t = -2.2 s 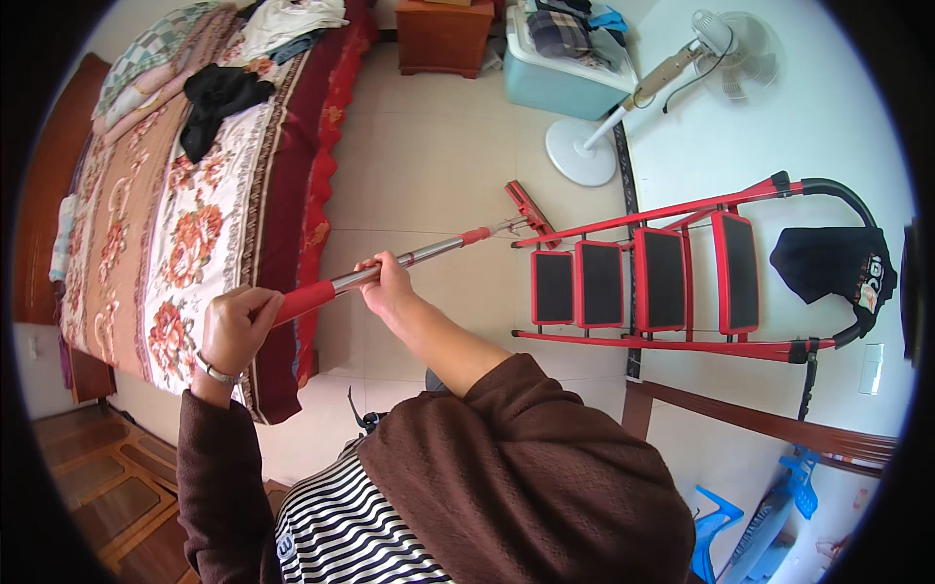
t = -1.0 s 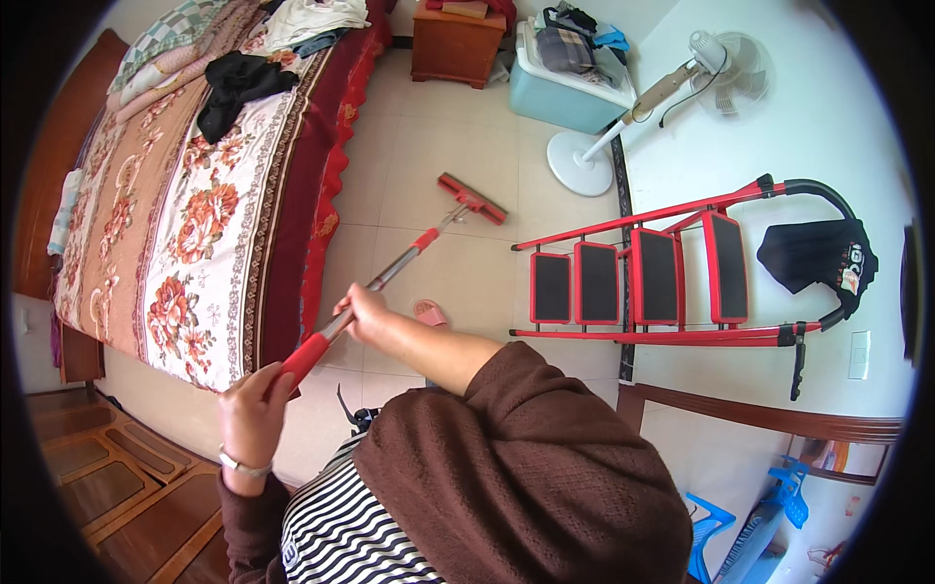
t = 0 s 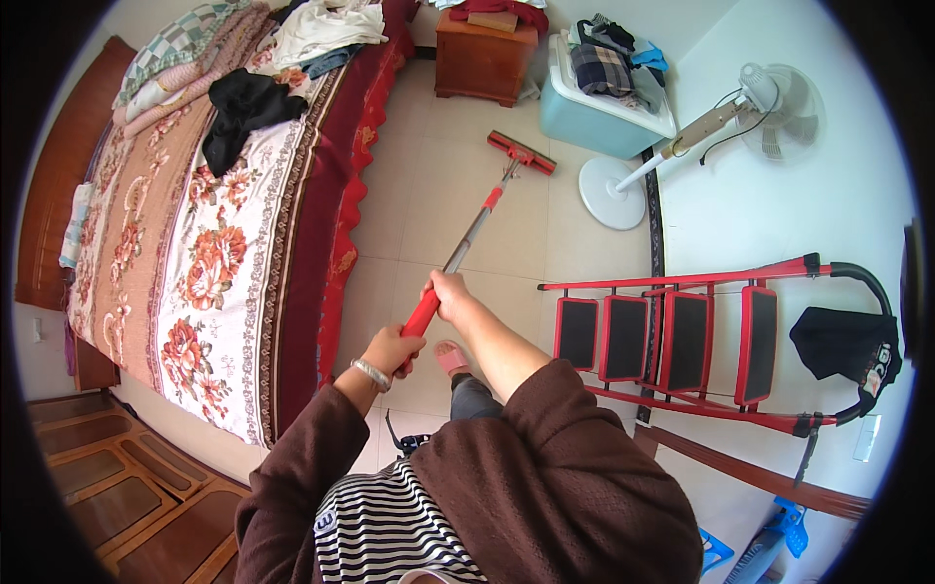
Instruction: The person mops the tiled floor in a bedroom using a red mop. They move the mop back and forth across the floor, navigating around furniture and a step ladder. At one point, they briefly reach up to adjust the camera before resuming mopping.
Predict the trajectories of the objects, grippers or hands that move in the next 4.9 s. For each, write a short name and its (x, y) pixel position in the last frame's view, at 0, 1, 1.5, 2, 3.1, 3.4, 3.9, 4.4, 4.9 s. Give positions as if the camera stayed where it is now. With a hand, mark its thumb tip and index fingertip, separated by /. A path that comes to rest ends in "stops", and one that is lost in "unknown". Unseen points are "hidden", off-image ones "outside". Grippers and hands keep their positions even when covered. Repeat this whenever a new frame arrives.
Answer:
red sponge mop with metal handle: (469, 238) (432, 207) (398, 316) (375, 329) (393, 387) (411, 279) (467, 194) (458, 359) (492, 221)
left hand: (421, 344)/(415, 345) (428, 314)/(421, 316) (382, 449)/(378, 452) (385, 484)/(378, 479) (401, 548)/(395, 532) (439, 431)/(425, 410) (501, 300)/(486, 284) (441, 507)/(436, 494) (535, 354)/(524, 347)
right hand: (430, 274)/(429, 282) (408, 260)/(410, 267) (365, 377)/(365, 380) (354, 401)/(356, 405) (369, 414)/(370, 421) (395, 325)/(399, 333) (464, 237)/(470, 228) (422, 395)/(423, 395) (475, 274)/(482, 269)

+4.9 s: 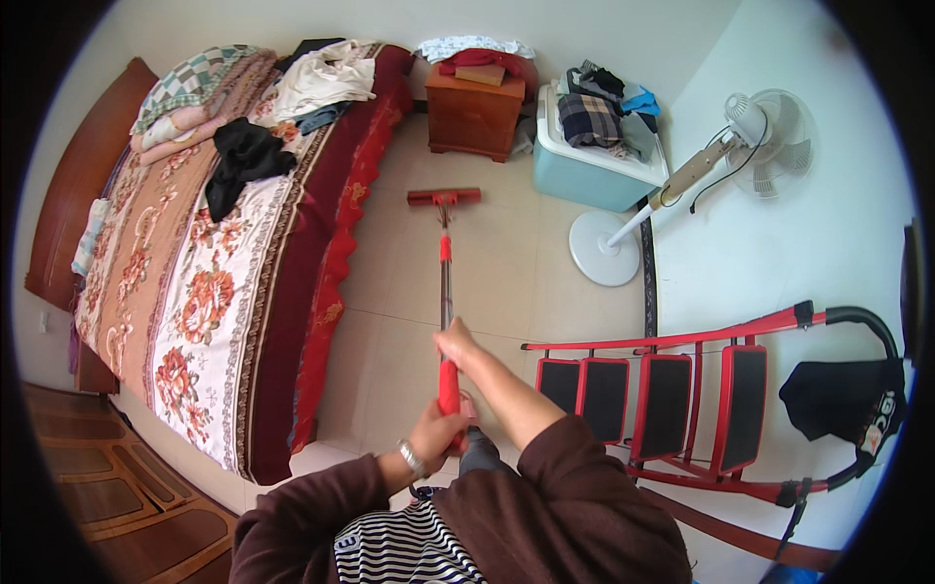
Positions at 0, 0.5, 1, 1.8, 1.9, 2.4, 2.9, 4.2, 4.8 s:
red sponge mop with metal handle: (446, 286) (491, 239) (476, 335) (428, 420) (447, 409) (481, 381) (440, 418) (495, 354) (413, 407)
left hand: (471, 421)/(462, 413) (537, 347)/(534, 347) (468, 466)/(458, 455) (283, 490)/(284, 482) (293, 463)/(295, 455) (340, 415)/(332, 408) (318, 516)/(308, 508) (397, 384)/(384, 369) (324, 553)/(298, 548)
right hand: (436, 336)/(444, 331) (491, 284)/(491, 275) (455, 368)/(457, 368) (376, 399)/(378, 398) (394, 386)/(396, 385) (428, 360)/(428, 360) (387, 414)/(389, 413) (514, 341)/(510, 344) (396, 402)/(393, 407)

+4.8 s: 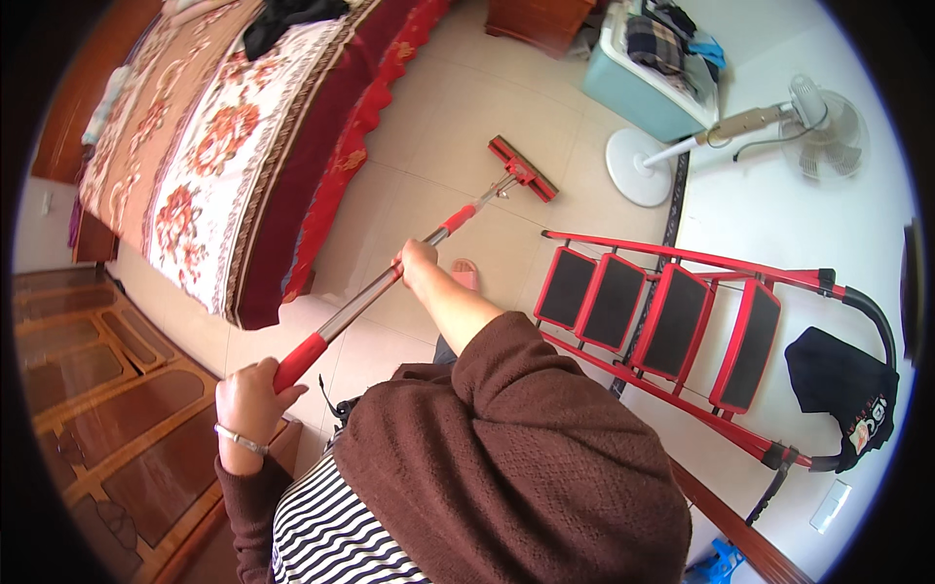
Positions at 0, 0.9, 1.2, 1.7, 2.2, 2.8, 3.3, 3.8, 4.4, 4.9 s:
red sponge mop with metal handle: (432, 239) (413, 207) (401, 187) (348, 266) (330, 284) (361, 179) (310, 371) (333, 340) (469, 218) (381, 362)
left hand: (299, 391)/(270, 383) (339, 303)/(323, 282) (353, 262)/(337, 240) (268, 423)/(258, 419) (260, 449)/(247, 443) (318, 308)/(306, 296) (239, 498)/(233, 496) (215, 461)/(207, 455) (379, 323)/(368, 321) (288, 478)/(280, 472)
right hand: (409, 243)/(404, 248) (422, 186)/(423, 192) (409, 161)/(430, 163) (345, 276)/(361, 271) (334, 292)/(342, 288) (366, 201)/(375, 198) (310, 356)/(310, 356) (320, 335)/(320, 334) (457, 229)/(456, 228) (366, 348)/(371, 348)

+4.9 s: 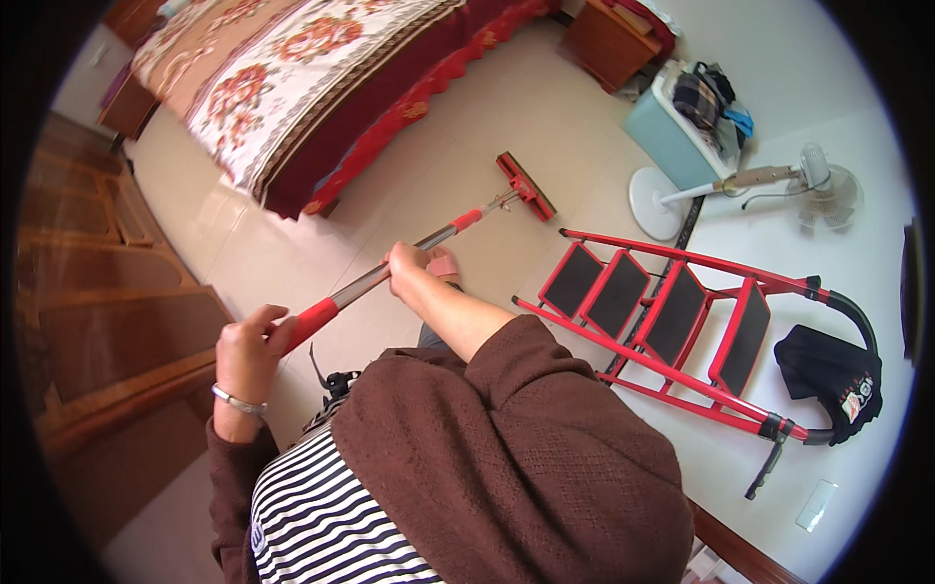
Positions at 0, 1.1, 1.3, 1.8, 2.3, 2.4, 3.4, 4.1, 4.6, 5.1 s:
red sponge mop with metal handle: (428, 242) (384, 243) (383, 231) (310, 350) (336, 365) (354, 341) (355, 383) (432, 338) (373, 343) (506, 212)
left hand: (289, 318)/(280, 313) (317, 311)/(302, 317) (338, 307)/(319, 309) (232, 490)/(237, 499) (195, 461)/(197, 470) (216, 436)/(215, 445) (214, 472)/(212, 474) (290, 417)/(279, 415) (239, 461)/(231, 458) (432, 290)/(414, 278)
right hand: (399, 246)/(402, 250) (393, 227)/(392, 230) (399, 208)/(399, 214) (303, 356)/(308, 358) (318, 363)/(315, 363) (336, 341)/(334, 340) (328, 366)/(328, 368) (405, 324)/(401, 323) (343, 334)/(345, 332) (481, 220)/(479, 222)

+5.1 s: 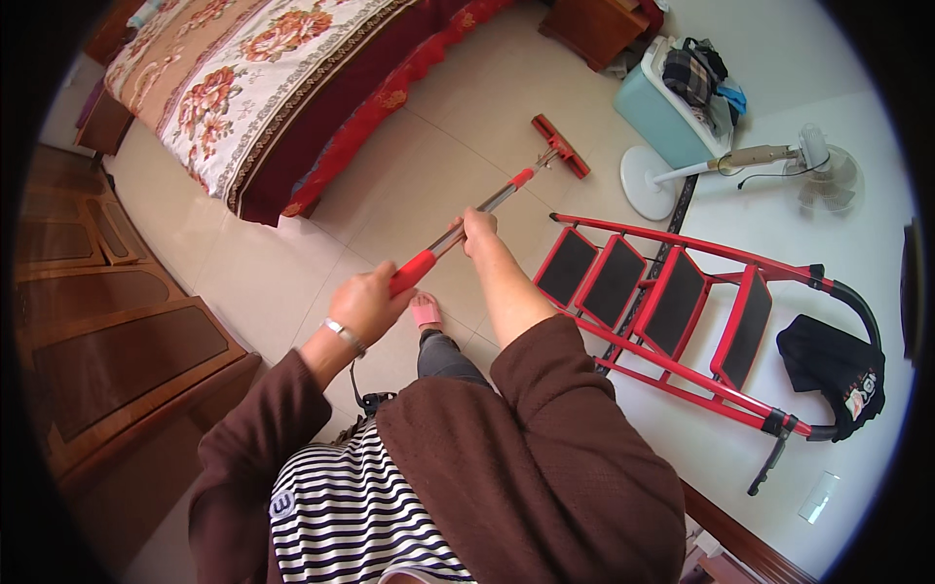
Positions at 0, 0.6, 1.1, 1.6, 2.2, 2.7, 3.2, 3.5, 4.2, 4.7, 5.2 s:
red sponge mop with metal handle: (489, 206) (371, 292) (352, 249) (466, 59) (406, 133) (315, 333) (293, 368) (334, 242) (456, 185) (431, 249) (562, 95)
left hand: (412, 299)/(393, 287) (255, 421)/(239, 401) (244, 400)/(228, 375) (436, 122)/(422, 117) (374, 254)/(369, 245) (289, 480)/(297, 471) (200, 510)/(214, 514) (195, 374)/(207, 380) (391, 299)/(384, 288) (338, 387)/(331, 352) (545, 155)/(528, 135)
right hand: (464, 213)/(462, 216) (324, 311)/(323, 310) (305, 290)/(307, 290) (444, 87)/(445, 94) (387, 178)/(407, 167) (314, 355)/(327, 345) (265, 401)/(281, 395) (291, 282)/(309, 279) (413, 221)/(410, 229) (373, 284)/(373, 285) (532, 123)/(527, 127)

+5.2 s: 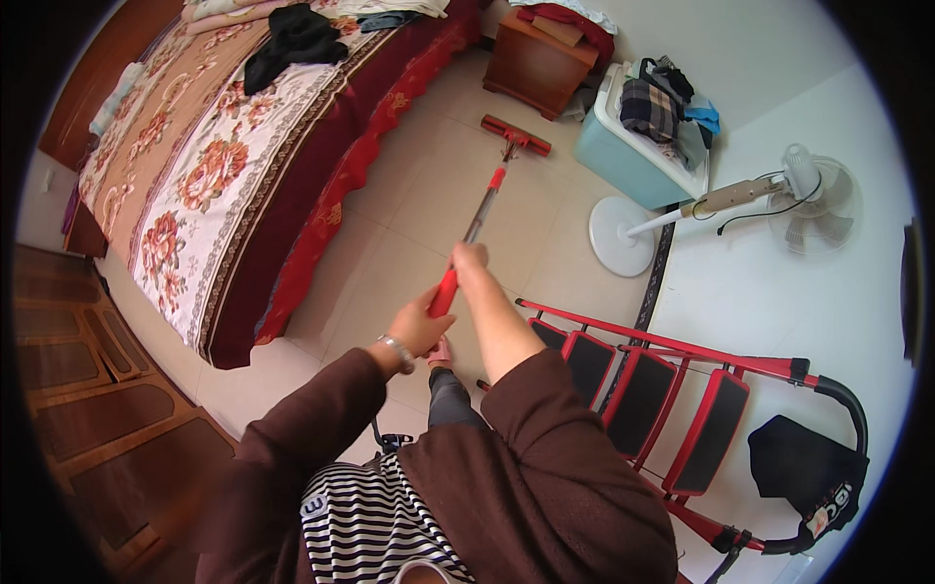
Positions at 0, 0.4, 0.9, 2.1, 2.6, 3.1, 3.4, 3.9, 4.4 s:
red sponge mop with metal handle: (479, 218) (499, 254) (367, 448) (383, 412) (356, 576) (367, 520) (406, 447) (379, 541) outside
left hand: (452, 322)/(438, 291) (454, 369)/(442, 337) (293, 548)/(287, 534) (361, 540)/(350, 520) outside outside (385, 561)/(371, 543) outside outside
right hand: (458, 247)/(452, 254) (469, 283)/(467, 286) (337, 433)/(338, 427) (374, 391)/(376, 392) (332, 551)/(332, 547) (352, 496)/(351, 495) (400, 424)/(399, 426) (366, 510)/(364, 512) (349, 581)/(352, 577)

